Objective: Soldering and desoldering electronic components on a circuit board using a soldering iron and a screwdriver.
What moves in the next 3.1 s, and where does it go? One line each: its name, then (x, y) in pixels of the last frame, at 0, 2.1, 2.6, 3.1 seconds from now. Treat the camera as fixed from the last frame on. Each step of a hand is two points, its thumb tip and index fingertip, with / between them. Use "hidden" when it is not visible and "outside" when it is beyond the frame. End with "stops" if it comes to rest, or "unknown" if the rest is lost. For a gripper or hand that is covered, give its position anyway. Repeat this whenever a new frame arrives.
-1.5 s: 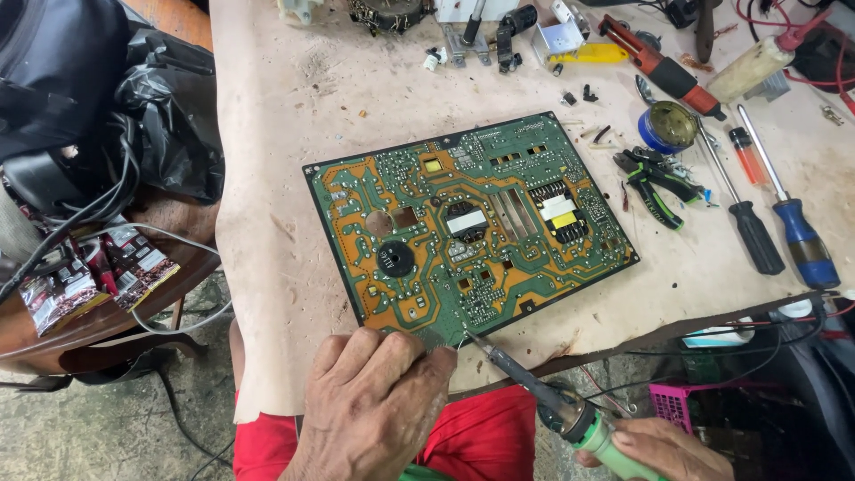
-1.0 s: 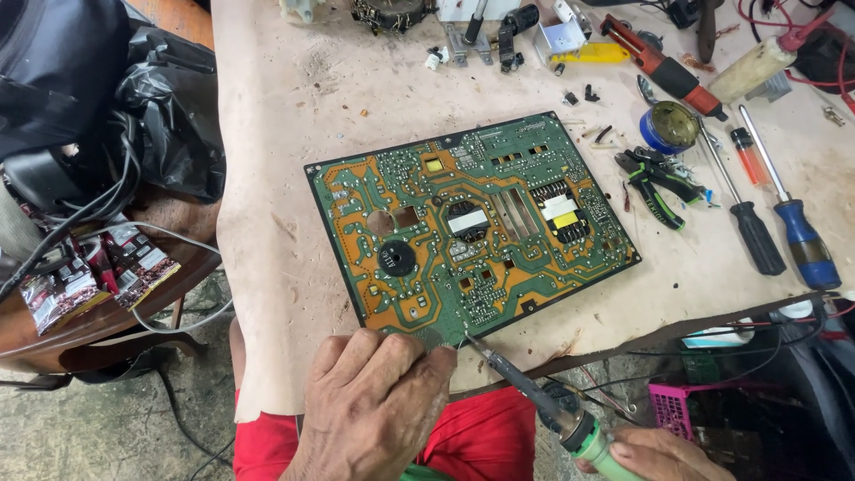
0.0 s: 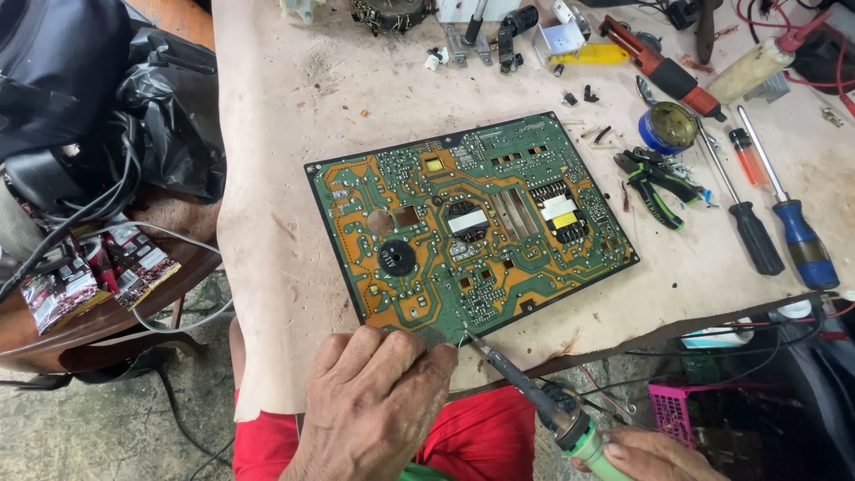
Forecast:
right hand: (611, 448)/(573, 447) (617, 431)/(569, 464) (609, 462)/(584, 443) outside/(602, 430)

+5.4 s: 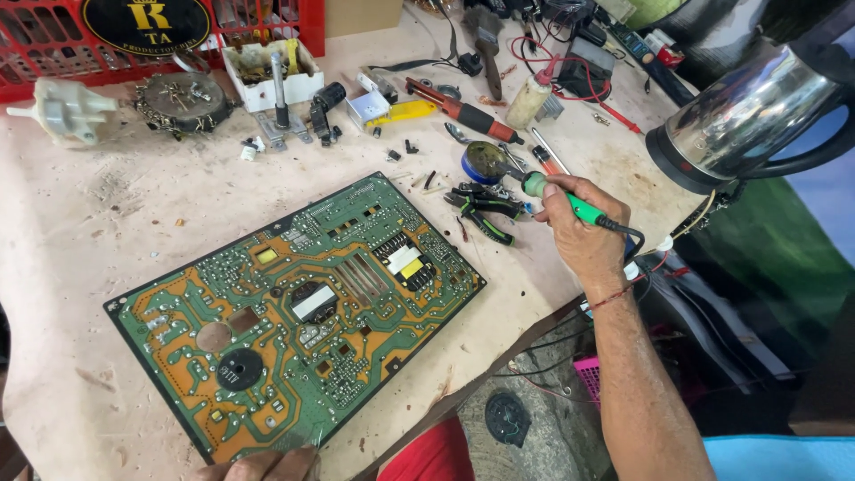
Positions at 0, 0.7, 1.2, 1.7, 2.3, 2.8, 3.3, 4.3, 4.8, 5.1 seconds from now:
green-handled soldering iron: (530, 182) (560, 221) (578, 290) (518, 380) (494, 456) (488, 451) (479, 443) (481, 427) (483, 454) (484, 459)
right hand: (555, 189)/(547, 184) (584, 225)/(575, 218) (622, 290)/(602, 293) (568, 380)/(547, 378) (524, 459)/(503, 480) unknown

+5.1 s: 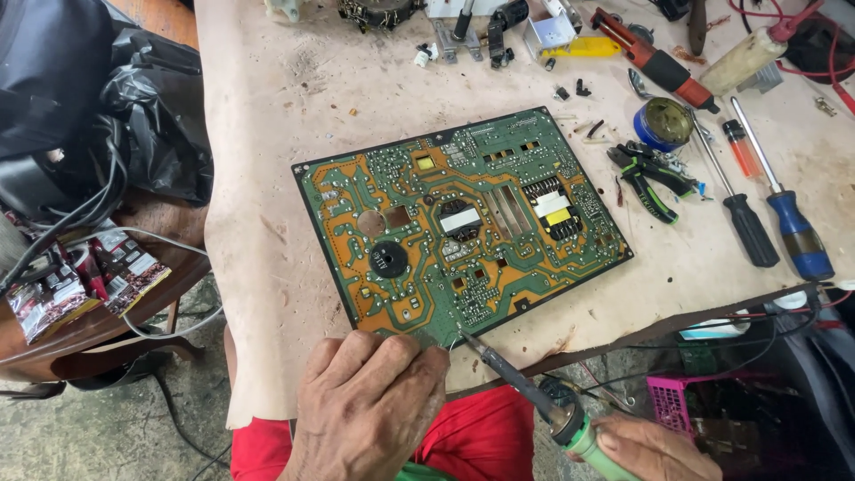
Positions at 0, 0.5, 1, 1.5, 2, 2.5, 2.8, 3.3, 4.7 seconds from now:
green-handled soldering iron: (565, 422) (572, 419) (564, 427) (548, 448) (541, 447) (549, 448) (552, 444) (570, 399) (571, 370)
right hand: (599, 437)/(561, 456) (610, 434)/(569, 448) (602, 443)/(567, 442) (573, 471)/(559, 465) (567, 469)/(553, 466) (583, 470)/(572, 451) (589, 470)/(570, 461) (633, 448)/(610, 411) (629, 391)/(601, 362)

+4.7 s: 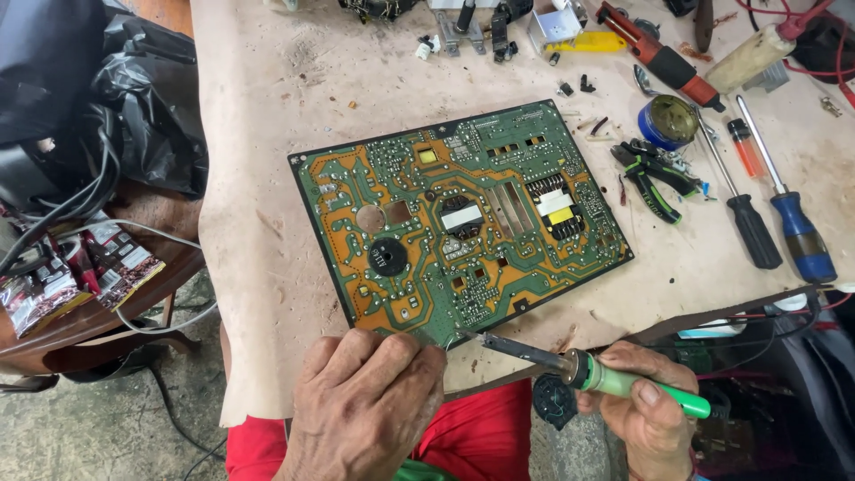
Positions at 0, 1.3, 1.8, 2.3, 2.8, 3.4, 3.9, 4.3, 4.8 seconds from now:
green-handled soldering iron: (573, 366) (540, 431) (546, 430) (555, 401) (557, 393) (611, 429) (557, 422) (557, 411) (554, 406)
thin solder wire: (450, 342) (444, 337) (442, 336) (442, 337) (441, 338) (431, 338) (440, 343) stops
left hand: (429, 350)/(435, 351) (425, 344)/(429, 343) (424, 340)/(425, 344) (423, 339)/(423, 343) (414, 344)/(421, 343) (409, 345)/(419, 344) (415, 332)/(419, 339) (413, 331)/(419, 336) (410, 327)/(417, 336)
right hand: (632, 388)/(603, 359) (571, 446)/(554, 435) (577, 444)/(546, 439) (608, 435)/(579, 415) (618, 426)/(588, 394) (654, 440)/(603, 449) (591, 439)/(552, 448) (595, 420)/(556, 444) (591, 410)/(553, 435)

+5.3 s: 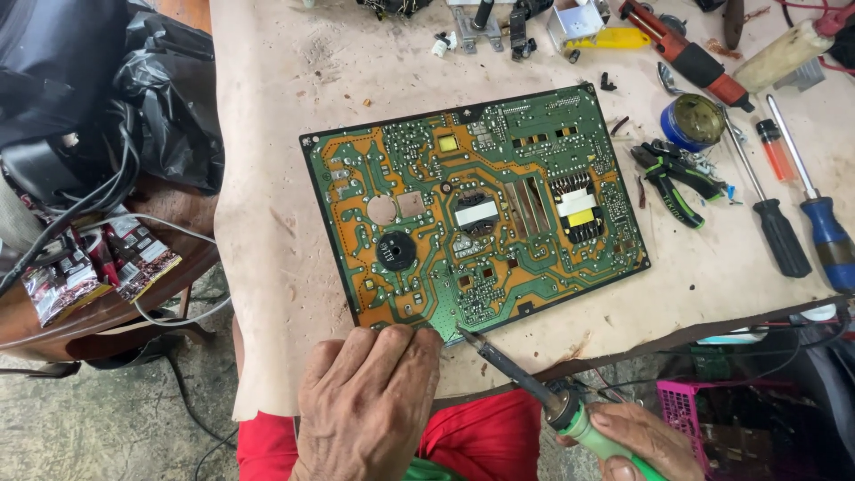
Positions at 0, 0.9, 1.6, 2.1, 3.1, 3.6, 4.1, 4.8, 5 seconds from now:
green-handled soldering iron: (561, 408) (559, 407) (553, 425) (566, 400) stops
right hand: (606, 468)/(592, 422) (605, 441)/(581, 419) outside/(578, 444) (639, 441)/(601, 402) (629, 431)/(606, 397) (638, 439)/(605, 397) (636, 436)/(609, 398) stops

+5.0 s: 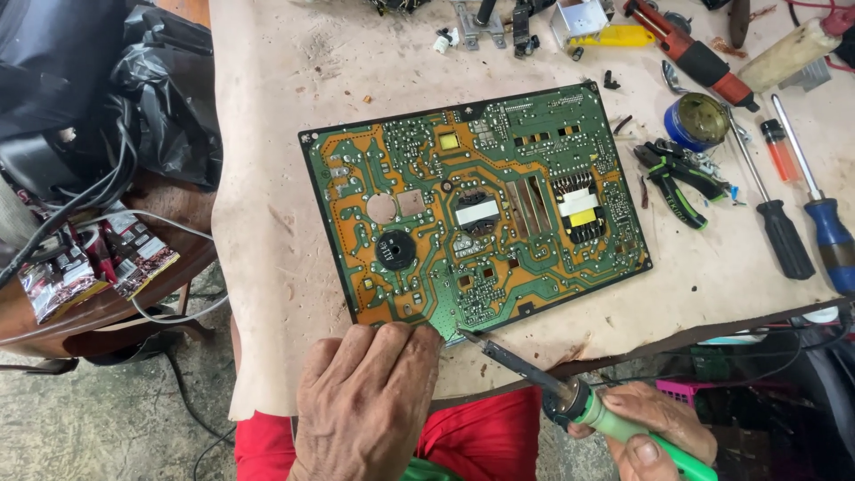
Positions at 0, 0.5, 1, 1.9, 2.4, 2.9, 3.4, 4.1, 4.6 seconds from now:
right hand: (640, 434)/(615, 398) (638, 431)/(613, 398) (638, 431)/(609, 399) (635, 431)/(607, 401) (639, 431)/(608, 399) (634, 433)/(602, 400) (632, 436)/(605, 404) (609, 463)/(602, 416) outside/(596, 432)

